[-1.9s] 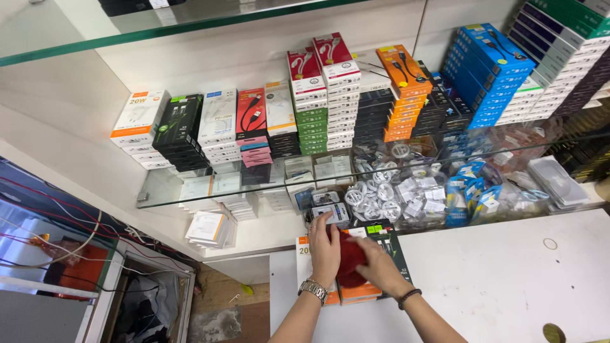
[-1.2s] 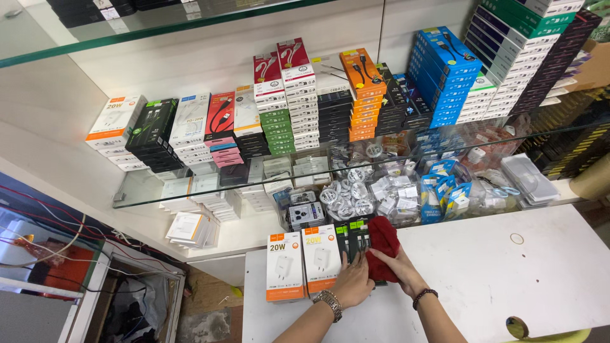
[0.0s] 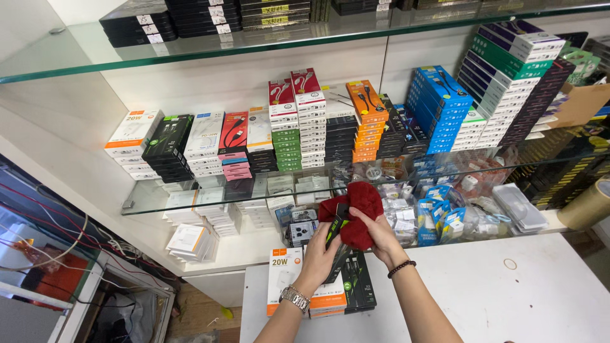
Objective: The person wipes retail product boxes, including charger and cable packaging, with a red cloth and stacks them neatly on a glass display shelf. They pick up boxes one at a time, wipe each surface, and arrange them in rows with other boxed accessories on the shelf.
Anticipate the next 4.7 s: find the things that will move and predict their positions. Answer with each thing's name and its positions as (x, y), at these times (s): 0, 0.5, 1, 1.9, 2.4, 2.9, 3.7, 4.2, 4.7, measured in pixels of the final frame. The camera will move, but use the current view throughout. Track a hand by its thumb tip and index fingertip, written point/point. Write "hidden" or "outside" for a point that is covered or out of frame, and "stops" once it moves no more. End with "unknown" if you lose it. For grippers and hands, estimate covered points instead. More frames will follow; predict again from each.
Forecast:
red cloth: (358, 214) (361, 236) (334, 254) (370, 279) (370, 279) (370, 279) (370, 279) (370, 279) (378, 257)
black and green cable box: (335, 242) (308, 228) (315, 226) (278, 226) (180, 148) (174, 138) (166, 134) stops
black and green cable box: (358, 281) (358, 281) (358, 281) (358, 281) (358, 281) (358, 281) (358, 281) (351, 261) (334, 256)
left hand: (341, 238)/(337, 226) (292, 211)/(296, 207) (301, 203)/(311, 200) (266, 211)/(261, 206) (172, 178)/(160, 168) (190, 177)/(176, 151) (345, 284)/(335, 262) (350, 252)/(349, 249) (318, 237)/(338, 243)
right hand: (354, 209)/(355, 199) (348, 236)/(354, 223) (336, 250)/(339, 220) (328, 232)/(328, 224) (198, 161)/(210, 146) (190, 159)/(195, 143) (361, 272)/(375, 273) (370, 256)/(362, 254) (380, 277)/(378, 254)

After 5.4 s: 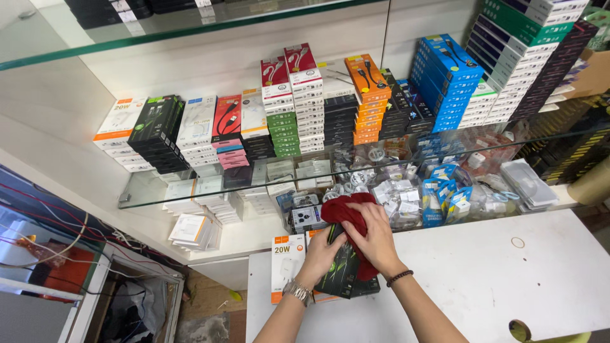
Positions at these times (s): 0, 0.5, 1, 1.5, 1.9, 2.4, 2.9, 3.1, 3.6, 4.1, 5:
red cloth: (353, 221) (366, 236) (394, 273) (390, 268) (390, 268) (390, 268) (390, 268) (390, 268) (390, 268) (398, 284) (365, 239)
black and green cable box: (340, 261) (347, 246) (313, 245) (233, 168) (157, 130) (165, 118) (156, 116) stops
black and green cable box: (366, 279) (366, 279) (366, 279) (366, 279) (366, 279) (366, 279) (366, 279) (366, 279) (362, 249) (344, 242) (333, 269)
left hand: (345, 235)/(344, 229) (344, 224)/(334, 225) (302, 228)/(298, 223) (228, 196)/(216, 181) (158, 156)/(145, 145) (174, 149)/(161, 131) (273, 223)/(261, 207) (349, 265)/(346, 242) (348, 265)/(338, 242) (332, 231)/(334, 227) (340, 236)/(344, 237)
right hand: (349, 225)/(354, 209) (357, 229)/(367, 208) (380, 272)/(390, 245) (254, 195)/(257, 179) (191, 147)/(203, 127) (184, 151)/(185, 126) (291, 214)/(285, 217) (368, 235)/(372, 235) (365, 254)/(369, 247) (390, 287)/(387, 265) (364, 215)/(365, 208)

